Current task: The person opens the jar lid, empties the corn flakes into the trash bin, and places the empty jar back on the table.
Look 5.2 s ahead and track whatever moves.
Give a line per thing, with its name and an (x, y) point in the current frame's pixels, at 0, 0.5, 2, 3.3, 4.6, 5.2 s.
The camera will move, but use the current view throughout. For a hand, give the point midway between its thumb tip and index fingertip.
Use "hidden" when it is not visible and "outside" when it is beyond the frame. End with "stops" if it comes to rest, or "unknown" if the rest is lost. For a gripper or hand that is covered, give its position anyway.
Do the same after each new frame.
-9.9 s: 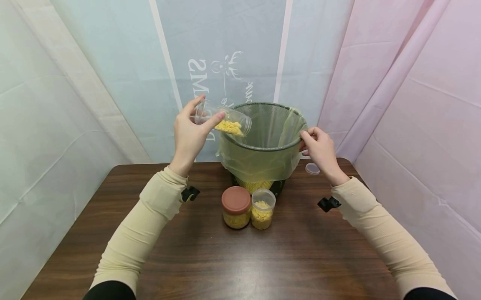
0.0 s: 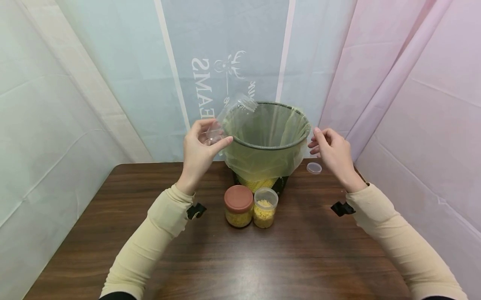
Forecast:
slim clear plastic jar: (230, 119) (220, 120) (208, 135) (204, 151) (193, 165) (187, 165)
left hand: (227, 129) (221, 132) (216, 145) (209, 158) (197, 172) (190, 172)
right hand: (318, 133) (320, 138) (317, 156) (309, 175) (307, 188) (310, 189)

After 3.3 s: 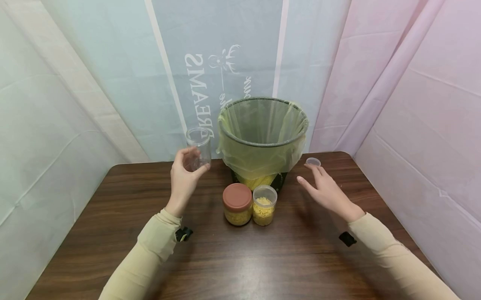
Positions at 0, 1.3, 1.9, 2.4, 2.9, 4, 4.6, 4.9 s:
slim clear plastic jar: (198, 149) (188, 164) (182, 164) (178, 163) (175, 163) (168, 162) stops
left hand: (204, 157) (193, 171) (187, 171) (182, 169) (177, 167) (170, 167) stops
right hand: (307, 172) (306, 185) (310, 186) unknown

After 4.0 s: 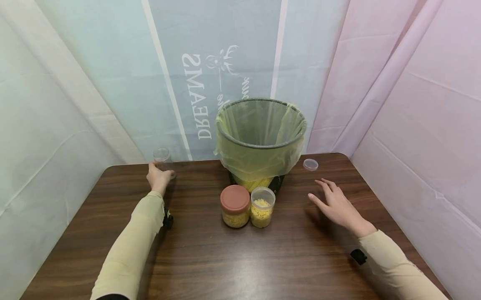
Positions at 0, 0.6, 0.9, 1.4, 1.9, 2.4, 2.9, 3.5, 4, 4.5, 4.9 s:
left hand: (167, 168) (167, 170) (166, 171) (162, 168) (159, 165) (172, 167) (190, 175) (206, 180) (215, 184) stops

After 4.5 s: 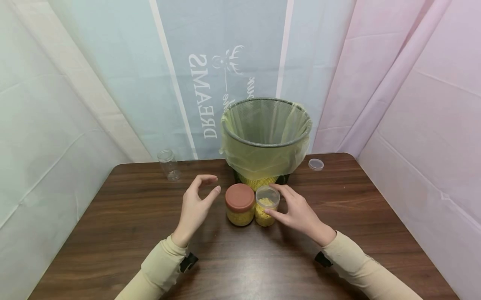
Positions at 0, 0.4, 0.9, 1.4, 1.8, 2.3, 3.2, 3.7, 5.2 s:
corn flakes jar with clear lid: (267, 207) (266, 207) (268, 207) (275, 207) (278, 203) (279, 199) (272, 195) stops
left hand: (220, 184) (221, 184) (226, 184) (231, 185) (238, 187) (248, 190) (268, 201) stops
right hand: (271, 200) (271, 200) (274, 198) (282, 197) (288, 194) (293, 189) (291, 184) (289, 184) (278, 173)

